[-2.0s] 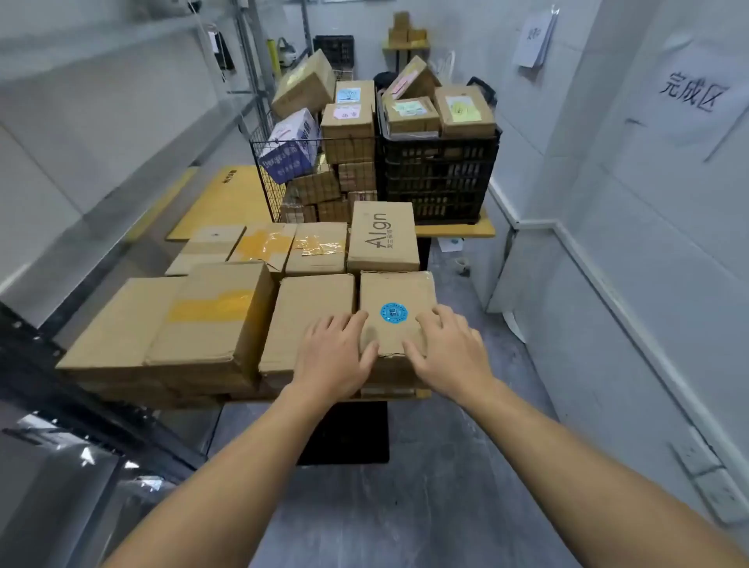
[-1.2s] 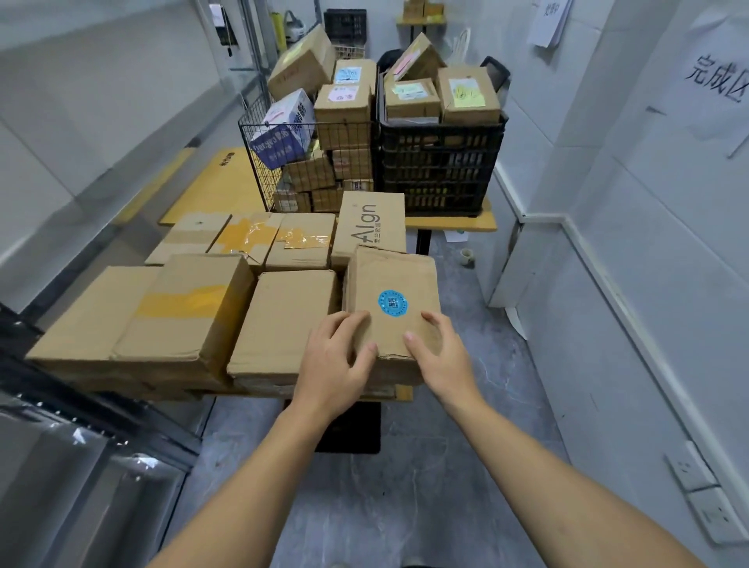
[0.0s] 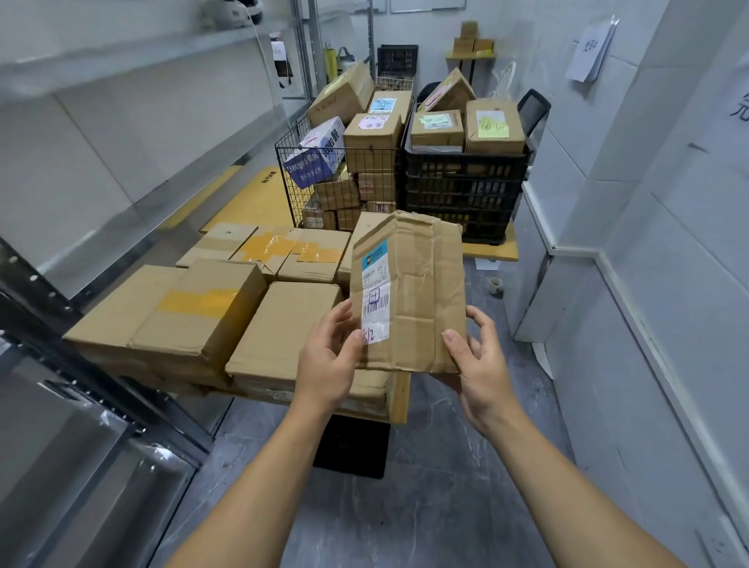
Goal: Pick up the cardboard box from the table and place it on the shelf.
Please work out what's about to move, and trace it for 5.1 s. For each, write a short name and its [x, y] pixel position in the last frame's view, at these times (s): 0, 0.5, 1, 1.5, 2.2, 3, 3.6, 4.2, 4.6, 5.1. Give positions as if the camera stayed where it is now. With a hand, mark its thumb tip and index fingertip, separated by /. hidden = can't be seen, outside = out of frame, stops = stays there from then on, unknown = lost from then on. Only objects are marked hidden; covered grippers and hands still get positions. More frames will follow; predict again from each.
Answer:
cardboard box with blue round sticker and blue-topped label: [407, 293] [388, 295] [328, 286] [124, 329] hidden hidden hidden hidden hidden hidden
left hand: [362, 330]/[352, 301] [363, 339]/[336, 298] [316, 345]/[275, 301] [116, 414]/[35, 370] unknown
right hand: [443, 329]/[459, 309] [443, 328]/[440, 298] [357, 334]/[379, 278] [167, 381]/[197, 309] unknown

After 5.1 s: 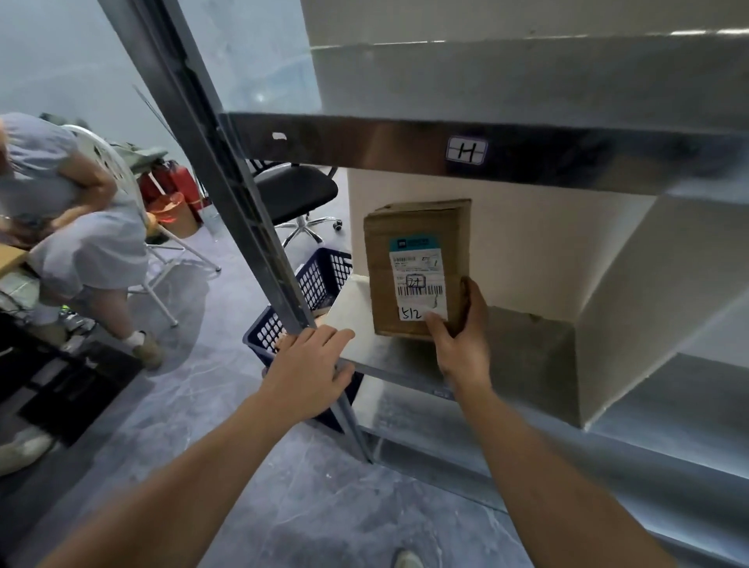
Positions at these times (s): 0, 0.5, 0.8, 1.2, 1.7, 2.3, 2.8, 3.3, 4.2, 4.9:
cardboard box with blue round sticker and blue-topped label: [418, 269] [408, 286] [401, 288] [394, 284] [394, 286] [394, 286] hidden hidden hidden hidden
left hand: [349, 361]/[350, 336] [338, 360]/[338, 330] [335, 358]/[335, 327] [338, 359]/[337, 327] [358, 397]/[367, 356] outside unknown
right hand: [429, 311]/[465, 278] [417, 313]/[456, 279] [412, 309]/[449, 274] [403, 303]/[442, 270] [461, 405]/[488, 370] outside unknown

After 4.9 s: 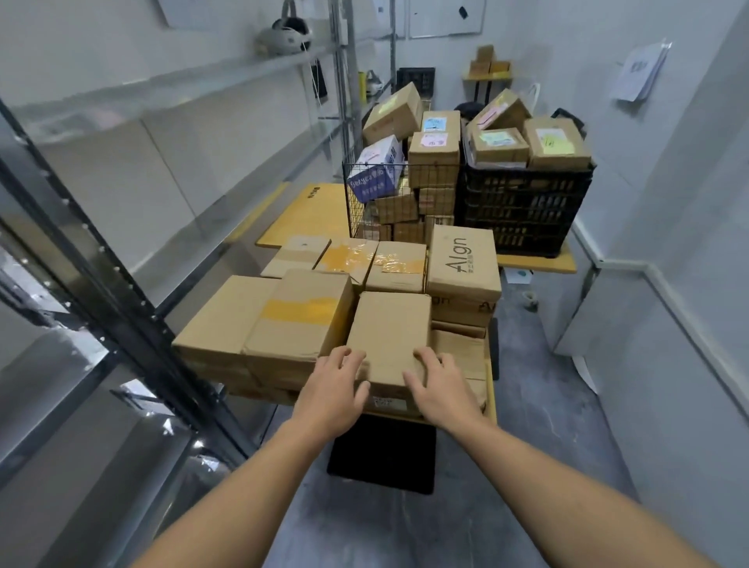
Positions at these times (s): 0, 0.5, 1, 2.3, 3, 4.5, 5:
plain cardboard box with white shipping label: [390, 340] [394, 342] [409, 321] [412, 317] [391, 320] [185, 561] outside
left hand: [369, 377]/[364, 349] [368, 377]/[364, 362] [363, 344]/[356, 323] [380, 336]/[371, 317] [367, 373]/[341, 337] outside unknown
right hand: [405, 369]/[413, 349] [417, 369]/[424, 351] [440, 356]/[451, 331] [448, 348]/[460, 315] [448, 358]/[441, 331] outside/[279, 559] outside

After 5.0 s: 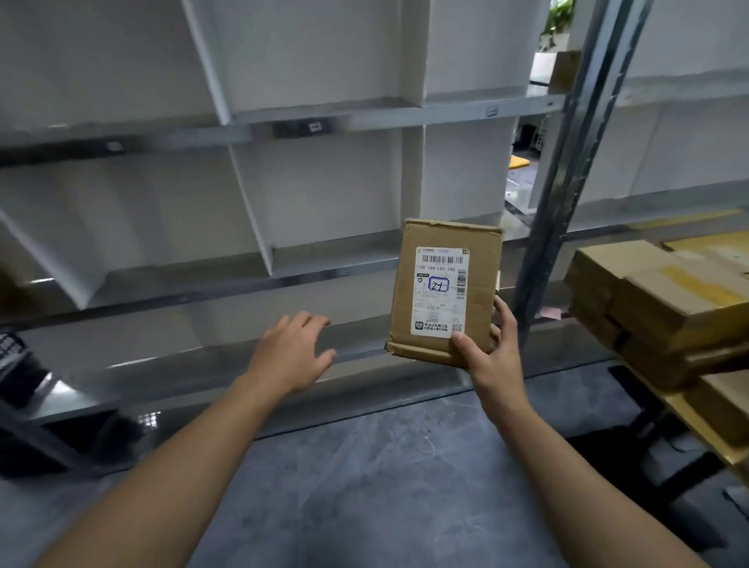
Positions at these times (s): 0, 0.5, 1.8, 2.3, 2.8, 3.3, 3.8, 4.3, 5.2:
plain cardboard box with white shipping label: [445, 292] [229, 301] outside outside outside [3, 253] [13, 255] outside [3, 251]
left hand: [336, 345]/[329, 314] [141, 373]/[135, 340] outside outside outside outside outside outside outside
right hand: [454, 333]/[492, 296] [246, 337]/[282, 293] outside outside outside [8, 272]/[44, 254] [18, 277]/[54, 254] outside/[42, 243] [9, 255]/[45, 232]

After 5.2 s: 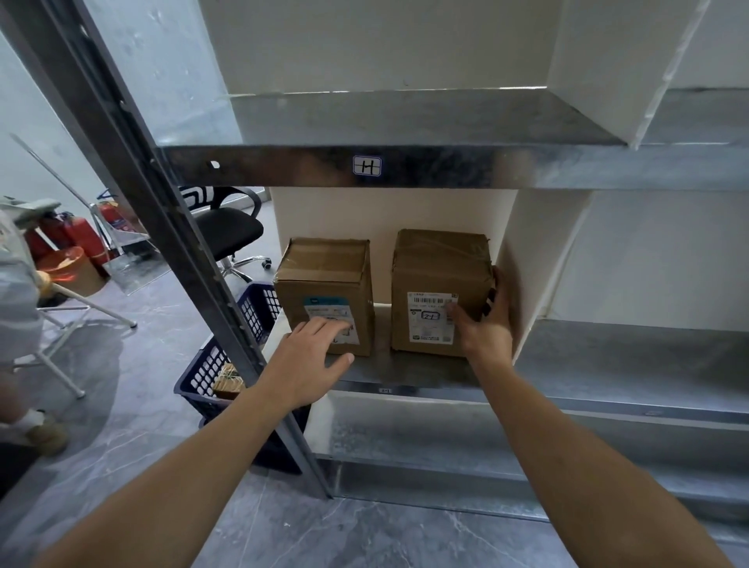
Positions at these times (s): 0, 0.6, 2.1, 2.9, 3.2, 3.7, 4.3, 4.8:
left hand: [350, 354]/[345, 323] [348, 374]/[347, 338] unknown
right hand: [448, 301]/[495, 268] [457, 342]/[494, 314] unknown

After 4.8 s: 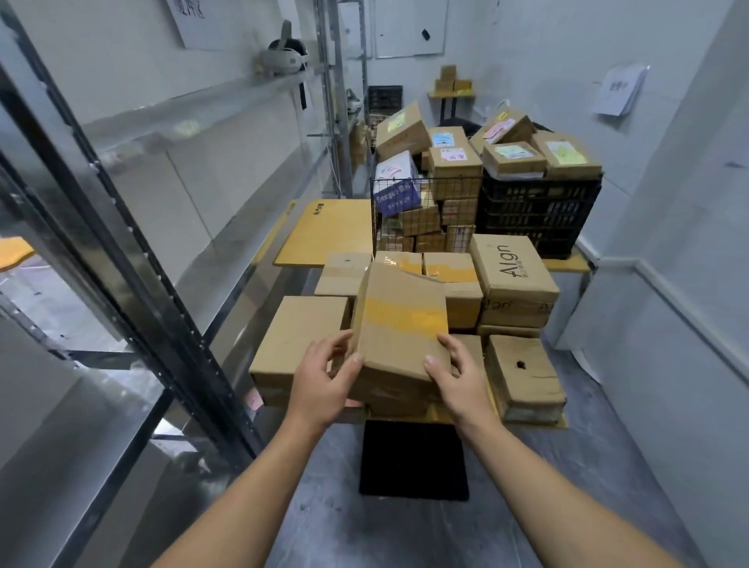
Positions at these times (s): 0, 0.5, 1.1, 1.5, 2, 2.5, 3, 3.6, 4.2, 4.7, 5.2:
cardboard box with yellow tape band: [399, 328] [387, 327] [394, 356] [376, 363] [329, 363] [323, 399] [303, 537] hidden hidden hidden hidden
left hand: [356, 354]/[351, 333] [339, 357]/[329, 327] [339, 388]/[339, 363] [330, 423]/[322, 381] [296, 449]/[270, 392] [314, 531]/[264, 466] outside unknown
right hand: [423, 355]/[436, 332] [428, 375]/[428, 349] [418, 398]/[438, 372] [427, 412]/[442, 376] [375, 410]/[390, 361] [375, 478]/[417, 397] outside/[429, 532] unknown

